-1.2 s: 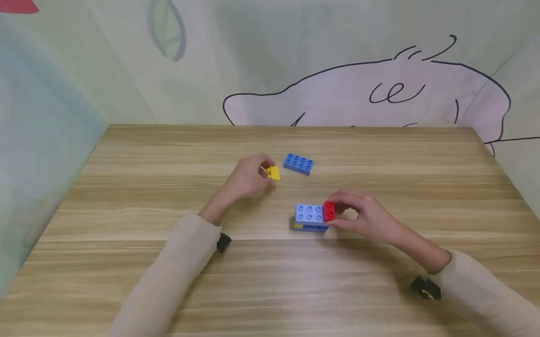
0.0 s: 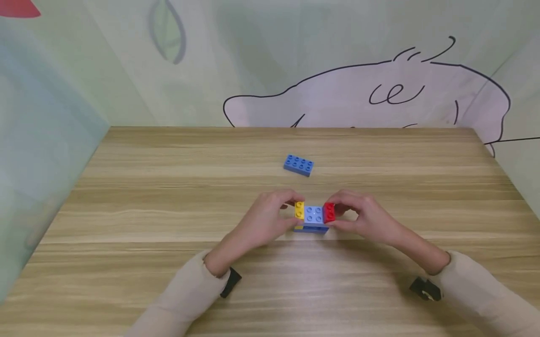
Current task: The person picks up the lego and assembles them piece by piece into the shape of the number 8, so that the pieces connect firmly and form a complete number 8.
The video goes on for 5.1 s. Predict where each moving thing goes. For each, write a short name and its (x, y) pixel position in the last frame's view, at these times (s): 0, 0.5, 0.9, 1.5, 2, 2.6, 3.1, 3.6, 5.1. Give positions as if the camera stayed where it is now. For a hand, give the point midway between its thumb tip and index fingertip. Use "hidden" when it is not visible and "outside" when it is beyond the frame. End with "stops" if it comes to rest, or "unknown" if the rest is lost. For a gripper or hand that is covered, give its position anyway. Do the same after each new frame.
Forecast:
blue eight-stud lego brick: (298, 166) (298, 166) (298, 166) (298, 166) (298, 166) (307, 170) (324, 176) (320, 206) (318, 209)
right hand: (315, 216) (315, 216) (315, 216) (316, 183) (301, 171) (306, 173) (326, 180) (323, 207) (322, 210)

